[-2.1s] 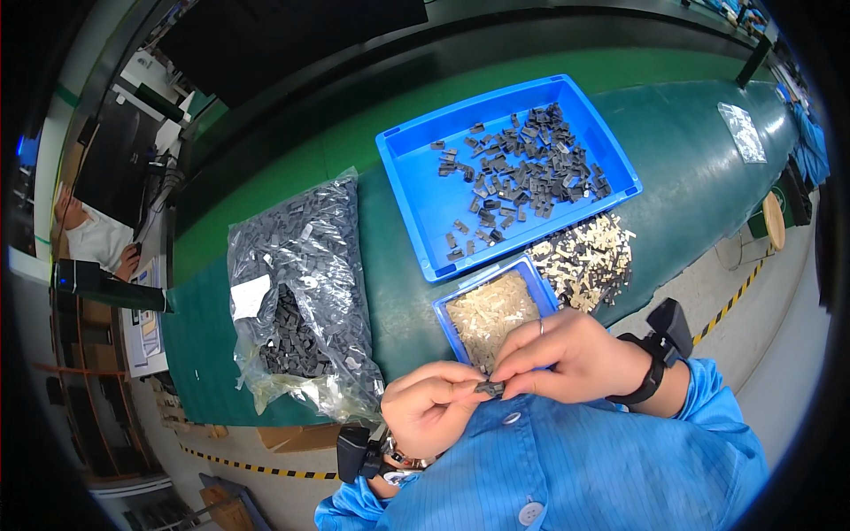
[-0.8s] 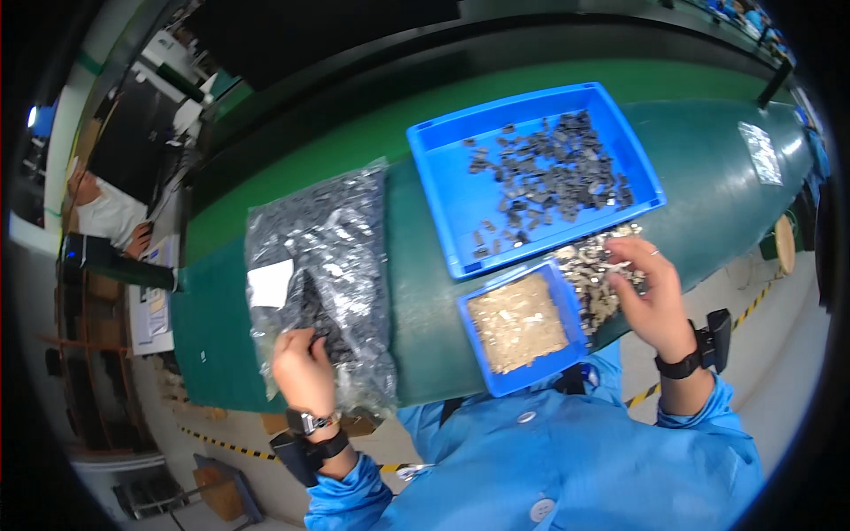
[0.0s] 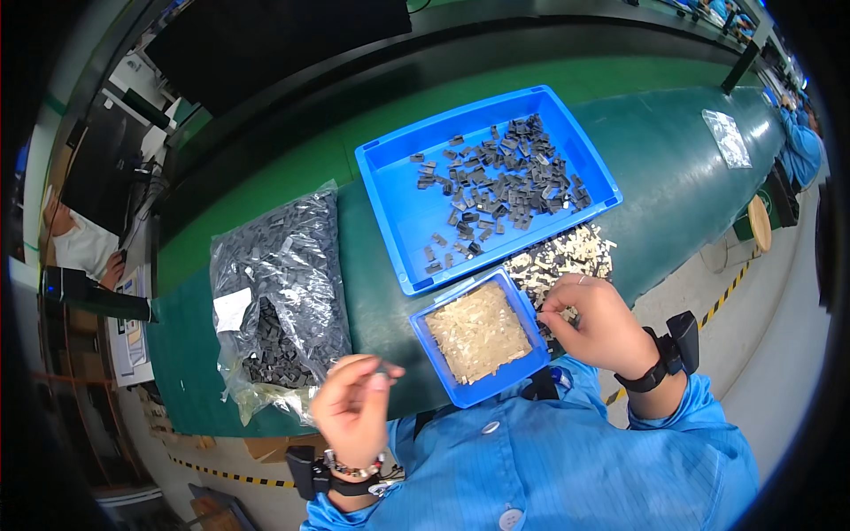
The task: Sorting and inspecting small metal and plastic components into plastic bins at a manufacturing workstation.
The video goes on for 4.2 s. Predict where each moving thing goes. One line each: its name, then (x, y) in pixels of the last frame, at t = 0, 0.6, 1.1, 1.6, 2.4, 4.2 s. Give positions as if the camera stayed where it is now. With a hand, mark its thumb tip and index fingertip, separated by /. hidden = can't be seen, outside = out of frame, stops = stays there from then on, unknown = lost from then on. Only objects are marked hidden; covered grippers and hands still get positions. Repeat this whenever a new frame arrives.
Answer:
dark gray plastic clip: (385, 370) (476, 369) (477, 379) (478, 381) (478, 387) (475, 416)
left hand: (379, 376)/(374, 359) (467, 377)/(476, 352) (468, 386)/(465, 379) (468, 385)/(467, 379) (472, 387)/(468, 383) (468, 411)/(432, 390)
right hand: (546, 322)/(548, 319) (502, 370)/(499, 364) (497, 375)/(493, 373) (496, 374)/(491, 373) (496, 385)/(488, 379) (474, 431)/(465, 413)

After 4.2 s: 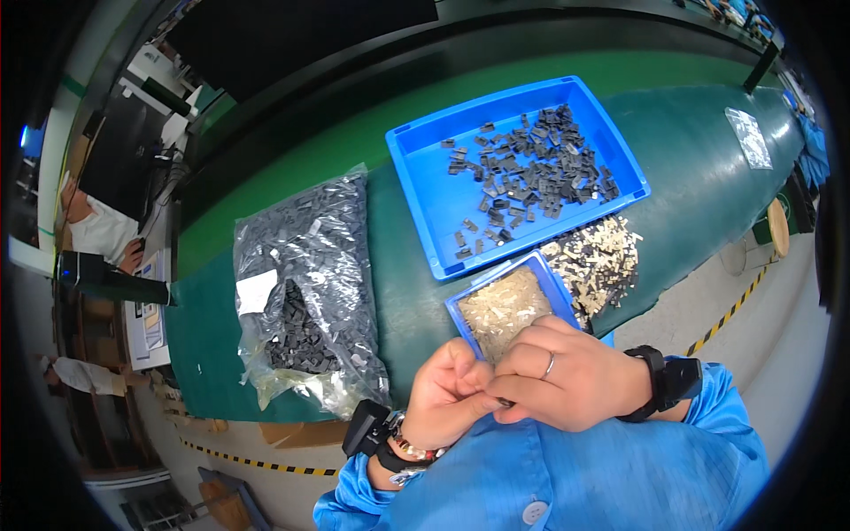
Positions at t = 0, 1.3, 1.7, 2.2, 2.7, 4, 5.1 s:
dark gray plastic clip: hidden hidden (375, 368) (476, 353) (511, 358) (513, 358) (515, 366)
tiny black adhesive pad: hidden hidden hidden hidden (578, 307) (521, 351) hidden
left hand: (497, 398)/(462, 375) (305, 358)/(307, 356) (357, 369)/(360, 360) (473, 365)/(476, 337) (494, 364)/(498, 355) (495, 362)/(499, 353) (496, 367)/(501, 360)
right hand: (503, 417)/(496, 398) (620, 261)/(612, 245) (609, 280)/(601, 260) (591, 301)/(590, 296) (582, 321)/(587, 313) (538, 359)/(528, 350) (530, 369)/(528, 361)

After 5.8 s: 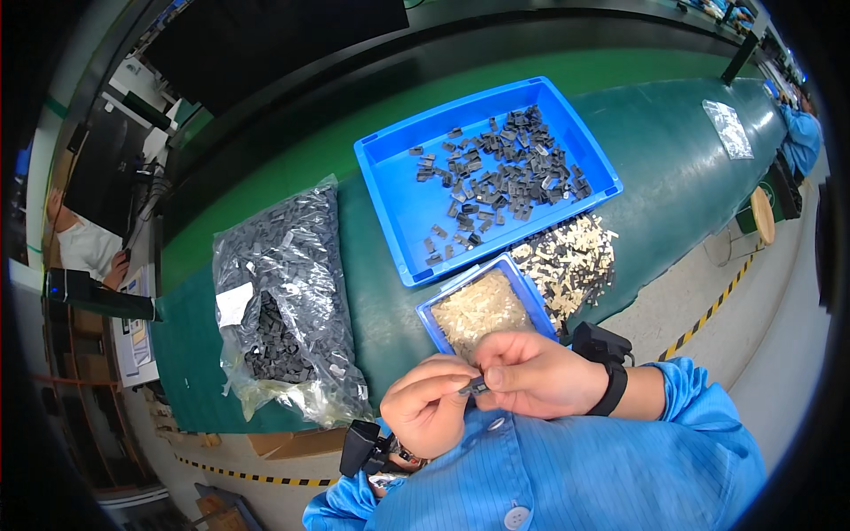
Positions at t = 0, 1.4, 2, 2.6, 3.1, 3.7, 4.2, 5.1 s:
dark gray plastic clip: hidden hidden (322, 374) (444, 373) (484, 358) (492, 366) (490, 365) (494, 371)
tiny black adhesive pad: hidden hidden hidden hidden (555, 335) (509, 358) (498, 361) hidden
left hand: (469, 378)/(465, 378) (292, 373)/(291, 363) (305, 373)/(308, 366) (429, 378)/(434, 364) (468, 366)/(472, 354) (472, 370)/(481, 361) (469, 371)/(476, 363) (472, 375)/(480, 368)
right hand: (492, 376)/(484, 370) (568, 249)/(558, 226) (588, 274)/(582, 253) (570, 323)/(568, 314) (563, 347)/(566, 342) (519, 372)/(520, 368) (509, 374)/(509, 371) (503, 377)/(510, 375)

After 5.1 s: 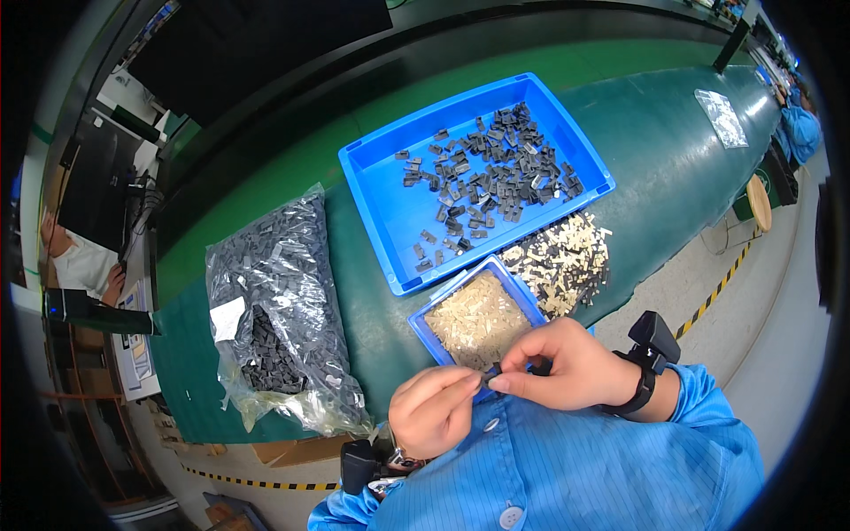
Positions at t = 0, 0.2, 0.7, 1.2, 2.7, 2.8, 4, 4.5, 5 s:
small blue bin of paper scraps: (478, 323) (478, 323) (478, 323) (478, 323) (435, 354) (435, 354) (462, 323) stops
dark gray plastic clip: (489, 377) (487, 375) (495, 391) (500, 391) hidden hidden hidden hidden hidden
left hand: (468, 380)/(475, 374) (471, 381)/(476, 370) (476, 403)/(480, 385) (483, 397)/(478, 351) (395, 385)/(408, 386) (392, 387)/(405, 386) (402, 380)/(402, 398) (479, 372)/(486, 355) (480, 381)/(484, 374)
right hand: (498, 383)/(505, 380) (488, 386)/(495, 378) (505, 376)/(499, 378) (502, 408)/(497, 387) (578, 285)/(583, 271) (575, 285)/(582, 269) (551, 303)/(551, 295) (512, 365)/(508, 362) (509, 363)/(493, 365)

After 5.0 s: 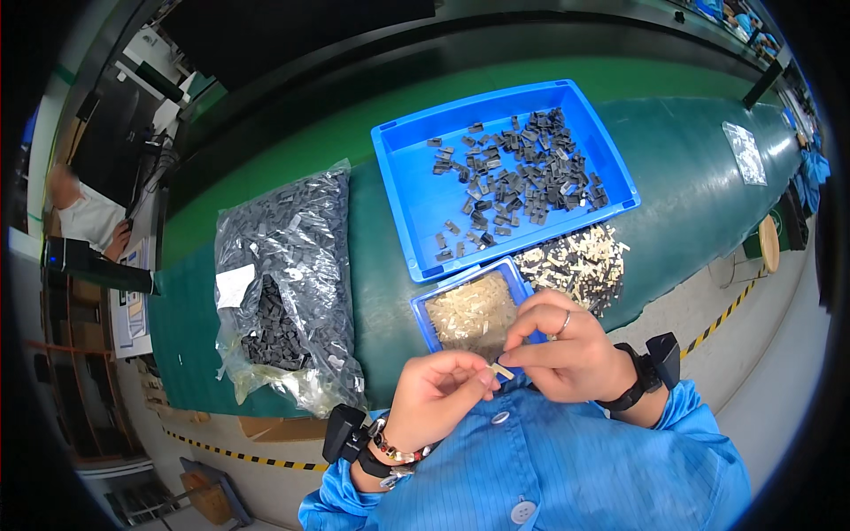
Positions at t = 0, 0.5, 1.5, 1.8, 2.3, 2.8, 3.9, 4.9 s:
small blue bin of paper scraps: (474, 316) (474, 316) (474, 316) (474, 316) (474, 316) (474, 316) (474, 316) (481, 334)
black adhesive pad with cream backing: (502, 370) (487, 362) (482, 359) (487, 362) (488, 359) (502, 348) (496, 353) hidden
left hand: (488, 378)/(492, 371) (479, 366)/(481, 364) (467, 362)/(470, 359) (474, 364)/(479, 358) (480, 361)/(482, 356) (470, 354)/(470, 357) (488, 364)/(496, 358) (437, 347)/(418, 310)
right hand: (519, 363)/(505, 363) (501, 371)/(495, 361) (510, 344)/(501, 335) (501, 361)/(494, 356) (502, 360)/(502, 360) (514, 354)/(511, 351) (509, 360)/(508, 351) (514, 267)/(522, 276)

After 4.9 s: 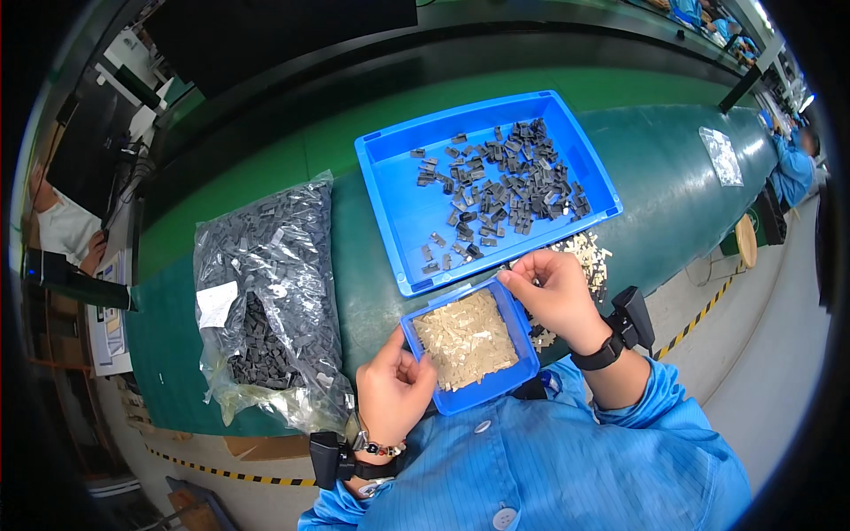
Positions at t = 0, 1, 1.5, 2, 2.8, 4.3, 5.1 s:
black adhesive pad with cream backing: hidden hidden (488, 367) (472, 360) (468, 366) (491, 358) (473, 369)
left hand: (426, 360)/(404, 324) (416, 361)/(390, 332) (479, 376)/(479, 363) (464, 373)/(468, 368) (455, 372)/(456, 363) (445, 370)/(445, 370) (463, 377)/(469, 382)
right hand: (500, 277)/(508, 285) (543, 312)/(544, 305) (500, 369)/(495, 363) (492, 371)/(482, 364) (482, 372)/(477, 366) (502, 365)/(500, 361) (504, 381)/(493, 375)

